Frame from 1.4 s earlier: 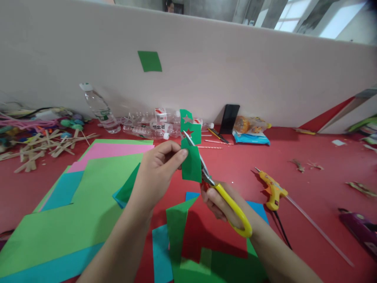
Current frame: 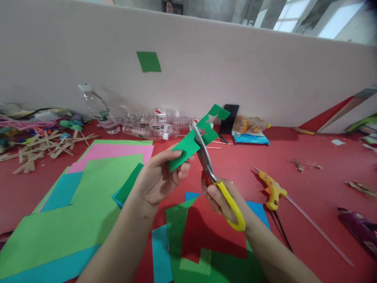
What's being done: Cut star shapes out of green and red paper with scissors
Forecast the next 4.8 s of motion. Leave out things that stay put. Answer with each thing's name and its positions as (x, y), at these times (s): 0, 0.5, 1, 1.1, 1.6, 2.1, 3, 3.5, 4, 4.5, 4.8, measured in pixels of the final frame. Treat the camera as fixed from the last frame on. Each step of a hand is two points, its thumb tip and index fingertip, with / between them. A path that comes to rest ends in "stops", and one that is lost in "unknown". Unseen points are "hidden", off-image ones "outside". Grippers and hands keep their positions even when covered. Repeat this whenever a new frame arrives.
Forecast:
yellow-handled scissors: (214, 180) (211, 185) (213, 186) (211, 187) (213, 188) stops
small dark green paper strip: (188, 146) (173, 150) (171, 153) (171, 154) (171, 155) (170, 155) (166, 143) (163, 143) (161, 142) (162, 143) (158, 144)
left hand: (184, 154)/(183, 156) (179, 145)/(175, 145) (180, 149)/(176, 148) (181, 150)/(176, 149) (182, 153)/(176, 149) (182, 154)/(176, 150) (181, 149)/(182, 168) (179, 150)/(177, 168) (178, 151)/(176, 168) (179, 151)/(178, 166) (175, 148)/(173, 163)
right hand: (205, 184)/(212, 197) (203, 191)/(210, 201) (206, 195)/(212, 203) (207, 195)/(212, 203) (208, 196)/(210, 204) (206, 194)/(213, 204) (205, 194)/(209, 204) (205, 194)/(211, 205) (205, 194)/(214, 207) stops

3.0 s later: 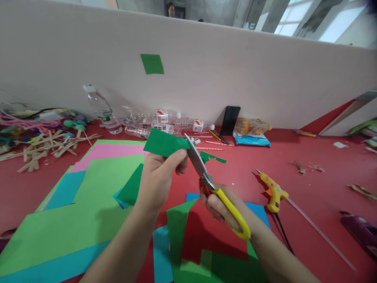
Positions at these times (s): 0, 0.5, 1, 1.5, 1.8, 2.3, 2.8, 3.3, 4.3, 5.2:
small dark green paper strip: (168, 144) (166, 143) (164, 143) (165, 144) (161, 144) (172, 150) (175, 152) (176, 152) (175, 134) (179, 144)
left hand: (183, 150)/(184, 168) (182, 150)/(179, 169) (181, 151)/(178, 168) (181, 151)/(181, 167) (177, 148)/(175, 163) (182, 149)/(181, 158) (184, 149)/(183, 163) (184, 148)/(184, 163) (180, 149)/(179, 151) (191, 157)/(187, 161)
right hand: (206, 194)/(210, 205) (207, 195)/(213, 206) (207, 195)/(215, 208) (207, 195)/(214, 207) (206, 197)/(216, 207) (216, 192)/(215, 210) (208, 192)/(210, 210) (206, 190)/(213, 212) (202, 199)/(213, 205) (209, 194)/(210, 202)

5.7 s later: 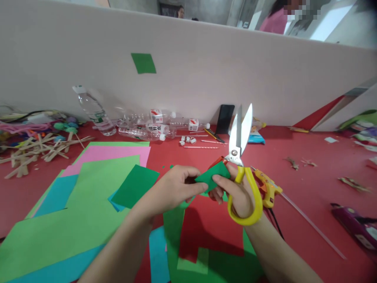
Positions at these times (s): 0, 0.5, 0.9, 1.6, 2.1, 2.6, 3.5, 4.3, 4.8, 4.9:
yellow-handled scissors: (240, 167) (229, 167) (206, 188) stops
small dark green paper strip: (213, 176) (194, 148) (172, 131) (181, 135) (181, 136) (181, 136) (182, 137) stops
left hand: (207, 185)/(199, 194) (192, 162)/(187, 167) (172, 148)/(170, 154) (179, 155)/(180, 160) (180, 155)/(180, 162) (180, 155)/(181, 161) (181, 156)/(180, 163) (181, 156)/(180, 162) (178, 156)/(175, 163) (173, 154)/(171, 162)
right hand: (210, 174)/(222, 184) (222, 172)/(216, 188) (195, 202)/(206, 202) (198, 197)/(205, 201) (198, 196)/(204, 201) (196, 196)/(205, 201) (196, 195)/(209, 203) stops

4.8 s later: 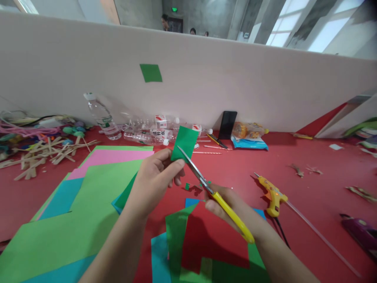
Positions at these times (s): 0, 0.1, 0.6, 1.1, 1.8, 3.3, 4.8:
small dark green paper strip: (184, 145) (185, 144) (174, 149) (173, 149) (177, 142) (196, 152) (195, 153)
right hand: (204, 202)/(214, 207) (204, 202)/(215, 208) (214, 201)/(218, 210) (209, 198)/(216, 211) (206, 197)/(215, 207) (204, 205)/(215, 210) (201, 202)/(212, 212)

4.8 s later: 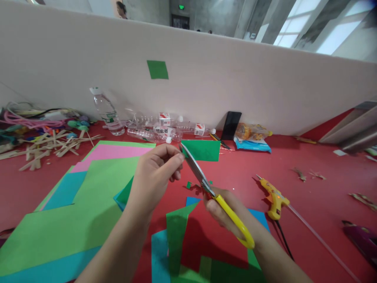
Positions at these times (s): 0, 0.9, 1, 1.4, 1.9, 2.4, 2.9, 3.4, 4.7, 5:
small dark green paper strip: (200, 151) (200, 150) (200, 150) (196, 141) (192, 141) (191, 140) (191, 140) (191, 140) (180, 140) (184, 146)
left hand: (183, 156)/(181, 161) (183, 155)/(180, 161) (183, 156)/(180, 161) (185, 157)/(182, 164) (179, 153)/(179, 160) (183, 153)/(181, 159) (182, 154)/(179, 159) (183, 155)/(181, 161) (175, 152)/(165, 155) (172, 152)/(165, 153)

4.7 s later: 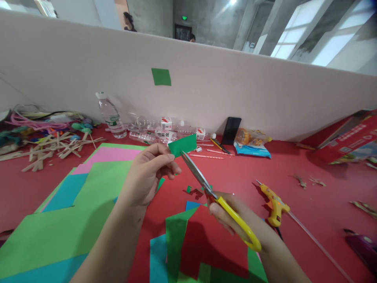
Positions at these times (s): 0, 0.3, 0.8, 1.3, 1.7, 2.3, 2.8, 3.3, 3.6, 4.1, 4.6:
yellow-handled scissors: (217, 198) (214, 200) (216, 200) (223, 202) (236, 183) (253, 179) (240, 177) (211, 200) stops
small dark green paper strip: (183, 145) (186, 150) (187, 148) (179, 143) (199, 164) (223, 176) (216, 175) (184, 158) (185, 155) (191, 167) (192, 169)
left hand: (177, 156)/(167, 158) (174, 155)/(167, 156) (179, 161)/(172, 164) (176, 160)/(172, 160) (191, 177)/(187, 178) (210, 172)/(203, 182) (205, 168)/(200, 175) (172, 154)/(172, 160) (173, 154)/(172, 161) (180, 162)/(178, 169) (180, 166)/(176, 172)
right hand: (207, 203)/(218, 218) (207, 207)/(217, 220) (208, 206)/(218, 220) (214, 211)/(232, 220) (223, 180)/(222, 193) (222, 179)/(228, 180) (220, 175)/(222, 189) (202, 215)/(221, 231) (203, 205)/(212, 222) (203, 206)/(213, 222) (203, 206)/(215, 219)

